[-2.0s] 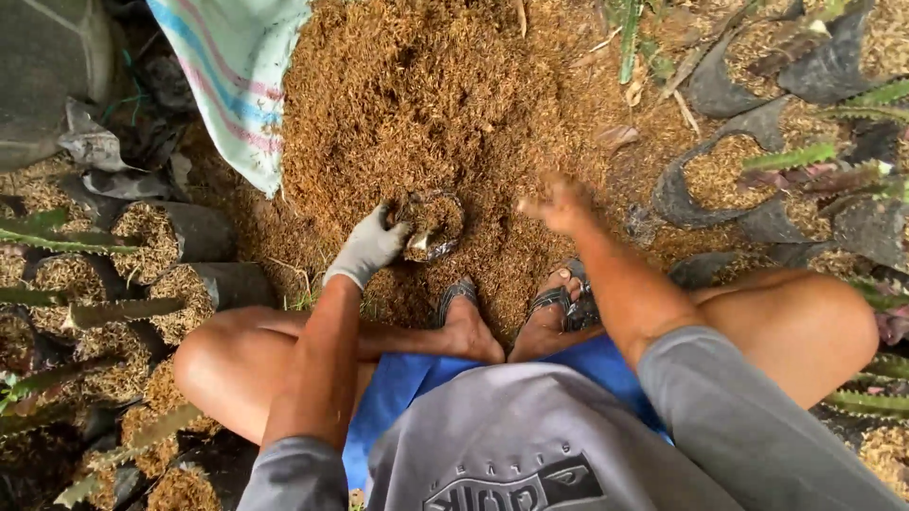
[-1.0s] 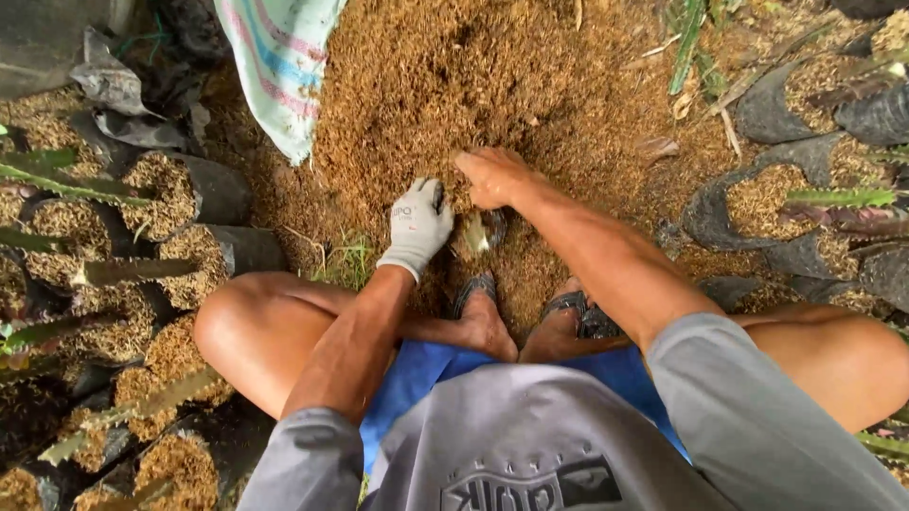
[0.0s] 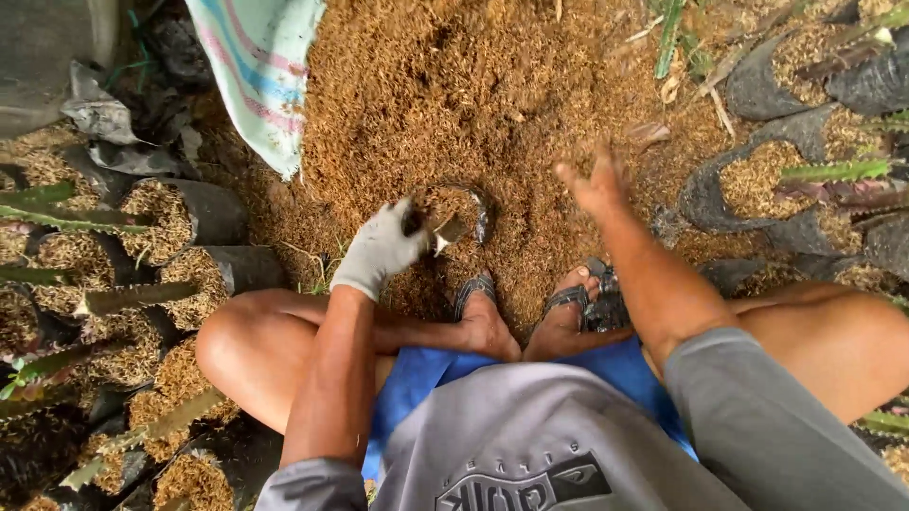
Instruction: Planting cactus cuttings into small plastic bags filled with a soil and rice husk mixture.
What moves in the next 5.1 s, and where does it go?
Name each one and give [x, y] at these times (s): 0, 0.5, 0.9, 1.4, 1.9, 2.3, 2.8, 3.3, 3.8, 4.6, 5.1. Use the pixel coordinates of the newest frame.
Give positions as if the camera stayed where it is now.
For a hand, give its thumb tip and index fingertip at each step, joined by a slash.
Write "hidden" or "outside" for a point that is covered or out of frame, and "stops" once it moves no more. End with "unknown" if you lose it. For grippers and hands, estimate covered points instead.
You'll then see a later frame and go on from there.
small black plastic planting bag: [456, 219] [452, 208] [457, 212] [475, 213] [475, 213] [483, 212] [489, 210] [475, 207] [462, 193] [462, 172] [457, 170]
short green cactus cutting: [446, 236] [431, 211] [423, 210] [453, 227] [469, 238] [461, 231] [477, 219] [453, 210] [440, 178] [438, 164] [438, 160]
left hand: [434, 230]/[416, 213] [450, 210]/[430, 177] [437, 212]/[425, 176] [466, 233]/[459, 194] [464, 239]/[474, 192] [469, 242]/[458, 182] [468, 245]/[467, 197] [461, 234]/[453, 198] [439, 229]/[415, 191] [424, 222]/[403, 177] [429, 216]/[408, 172]
right hand: [557, 167]/[584, 146] [513, 200]/[507, 189] [483, 211]/[483, 165] [506, 191]/[500, 179] [494, 196]/[489, 183] [476, 201]/[483, 183] [487, 187]/[492, 182] [478, 213]/[489, 179] [477, 194]/[466, 157] [478, 186]/[483, 154] [479, 175]/[479, 138]

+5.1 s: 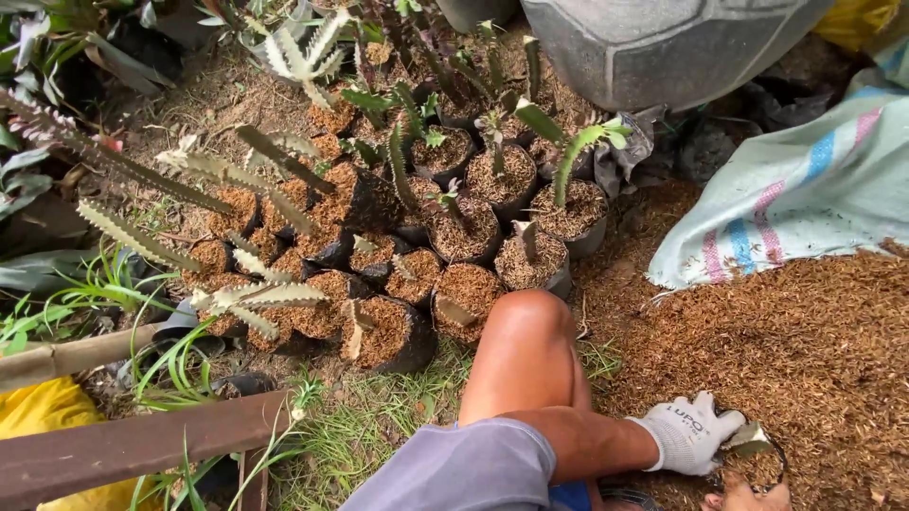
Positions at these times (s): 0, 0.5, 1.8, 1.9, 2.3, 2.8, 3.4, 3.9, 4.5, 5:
small black plastic planting bag: [750, 463] [720, 458] [727, 478] [724, 486] [714, 457] [704, 476] [711, 463] [711, 471] [730, 485] [730, 485]
short green cactus cutting: [747, 439] [732, 449] [732, 472] [725, 479] [793, 460] [735, 488] [730, 468] [748, 478] hidden hidden
left hand: [710, 464]/[738, 425] [726, 427]/[726, 406] [727, 437]/[732, 425] [727, 445]/[738, 431] [722, 435]/[712, 404] [702, 438]/[703, 423] [701, 438]/[695, 414] [710, 438]/[712, 420] outside outside
right hand: [738, 478]/[776, 464] [751, 468]/[778, 449] [768, 475]/[770, 463] [767, 485]/[768, 463] [756, 490]/[752, 491] [767, 481]/[753, 461] [803, 473]/[788, 461] outside outside/[861, 479] [742, 501]/[747, 468]

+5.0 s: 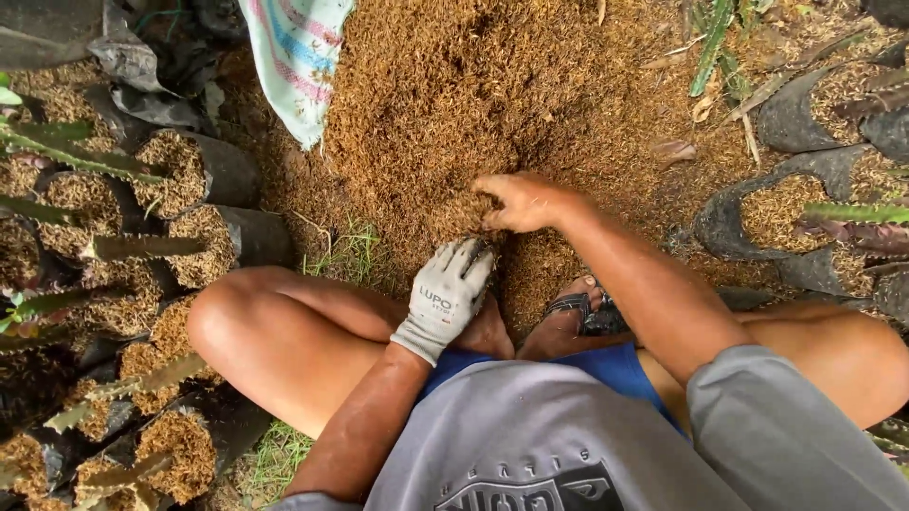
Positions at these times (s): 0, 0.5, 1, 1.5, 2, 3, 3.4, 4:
small black plastic planting bag: [466, 224] [468, 213] [481, 218] [483, 223] [493, 228] [504, 222] [509, 219] [503, 225]
short green cactus cutting: hidden hidden [486, 238] [491, 236] [501, 240] [477, 213] [498, 223] [499, 229]
left hand: [485, 272]/[495, 253] [491, 257]/[503, 241] [449, 219]/[430, 189] [469, 211]/[459, 201] [469, 235]/[455, 210] [496, 231]/[481, 192] [508, 238]/[505, 192] [472, 217]/[469, 192]
right hand: [487, 222]/[475, 192] [488, 206]/[474, 174] [502, 217]/[505, 187] [505, 211]/[500, 190] [553, 242]/[567, 209] [537, 220]/[534, 198] [537, 218]/[531, 188] [527, 244]/[542, 203]

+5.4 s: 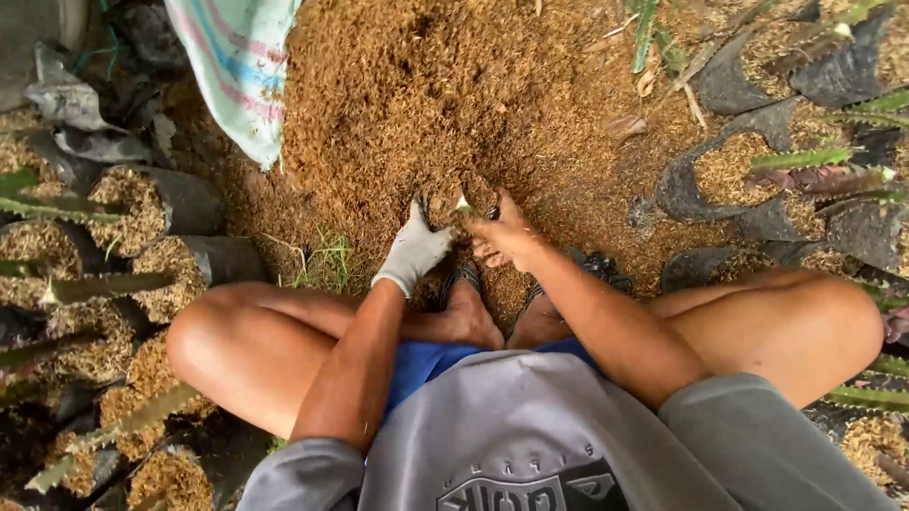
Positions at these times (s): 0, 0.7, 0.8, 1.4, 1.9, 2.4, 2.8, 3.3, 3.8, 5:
small black plastic planting bag: [459, 210] [445, 213] [441, 207] [388, 168] [431, 206] [431, 209] [437, 201] [453, 220] [460, 200] [444, 220]
short green cactus cutting: [462, 204] [424, 191] [435, 178] [348, 134] [441, 177] [429, 166] [440, 166] [459, 187] [457, 177] [424, 225]
left hand: [456, 234]/[417, 204] [401, 215]/[408, 205] [377, 194]/[408, 190] [340, 160]/[376, 142] [384, 194]/[391, 189] [397, 210]/[394, 199] [421, 203]/[402, 192] [468, 226]/[441, 173] [472, 191]/[444, 174] [421, 219]/[402, 209]
right hand: [480, 226]/[495, 200] [475, 203]/[476, 180] [481, 201]/[479, 184] [445, 103]/[428, 96] [453, 183]/[456, 173] [459, 206]/[464, 179] [456, 208]/[469, 174] [449, 216]/[454, 200] [450, 213]/[451, 193] [448, 199]/[446, 183]

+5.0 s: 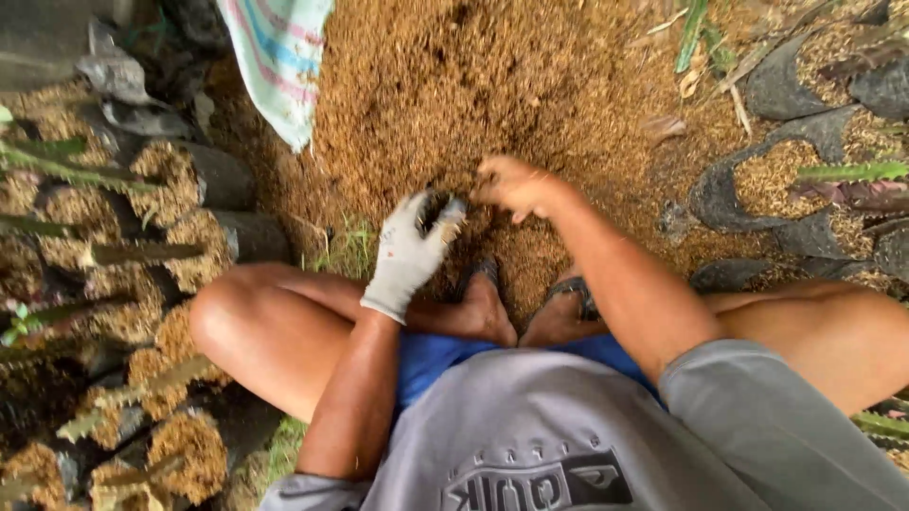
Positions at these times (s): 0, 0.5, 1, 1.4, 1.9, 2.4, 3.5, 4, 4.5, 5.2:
small black plastic planting bag: [473, 210] [458, 193] [465, 196] [464, 204] [459, 195] [469, 184] [446, 193] [454, 194] [465, 196] [470, 205]
short green cactus cutting: [454, 213] [462, 199] [468, 180] [469, 204] [472, 194] [487, 154] [459, 165] [453, 184] [474, 179] [482, 210]
left hand: [453, 206]/[434, 194] [444, 206]/[426, 198] [434, 184]/[431, 181] [432, 179]/[435, 175] [459, 216]/[426, 198] [431, 182]/[427, 175] [422, 191]/[421, 180] [432, 205]/[417, 196] [426, 180]/[423, 180] [436, 183]/[430, 173]
right hand: [480, 190]/[479, 173] [489, 179]/[490, 151] [462, 165]/[467, 151] [467, 174]/[463, 161] [469, 182]/[480, 171] [489, 161]/[493, 155] [470, 167]/[478, 159] [501, 233]/[507, 190] [514, 123]/[511, 97] [472, 163]/[462, 159]

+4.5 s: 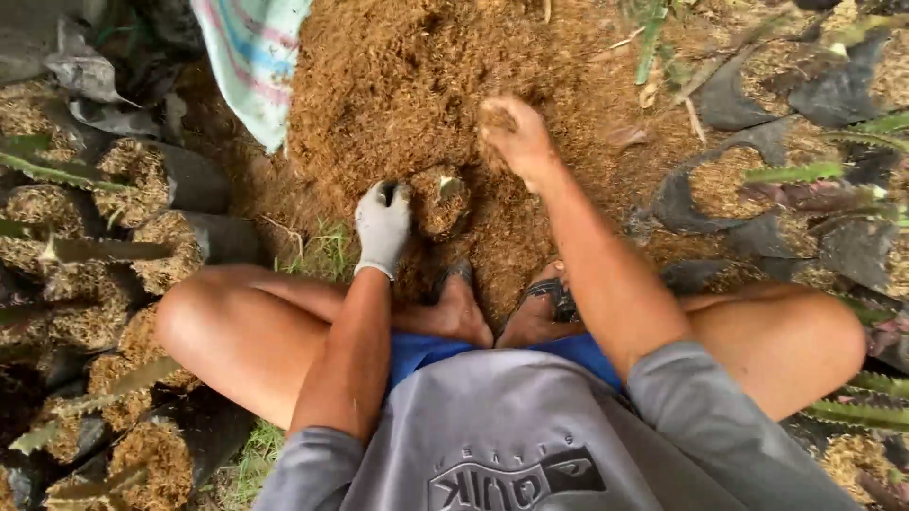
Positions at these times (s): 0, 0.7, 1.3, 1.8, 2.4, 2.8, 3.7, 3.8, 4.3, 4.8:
small black plastic planting bag: [438, 204] [442, 213] [437, 205] [437, 205] [437, 205] [446, 195] [436, 206] [436, 206] [436, 206] [419, 195]
short green cactus cutting: [447, 187] [456, 217] [453, 188] [408, 201] [426, 193] [430, 178] [408, 167] [410, 163] [441, 177] [419, 161]
left hand: [400, 190]/[398, 190] [409, 192]/[404, 183] [456, 209]/[426, 161] [428, 202]/[412, 180] [438, 191]/[423, 175] [437, 194]/[426, 165] [409, 185]/[412, 169] [411, 185]/[413, 170] [409, 209]/[388, 170] [375, 187]/[382, 173]
right hand: [481, 133]/[478, 109] [443, 172]/[434, 169] [531, 164]/[528, 157] [451, 202]/[448, 177] [457, 185]/[441, 158] [465, 192]/[467, 159] [460, 193]/[448, 171] [464, 203]/[450, 182] [472, 180]/[465, 180] [431, 161]/[446, 151]

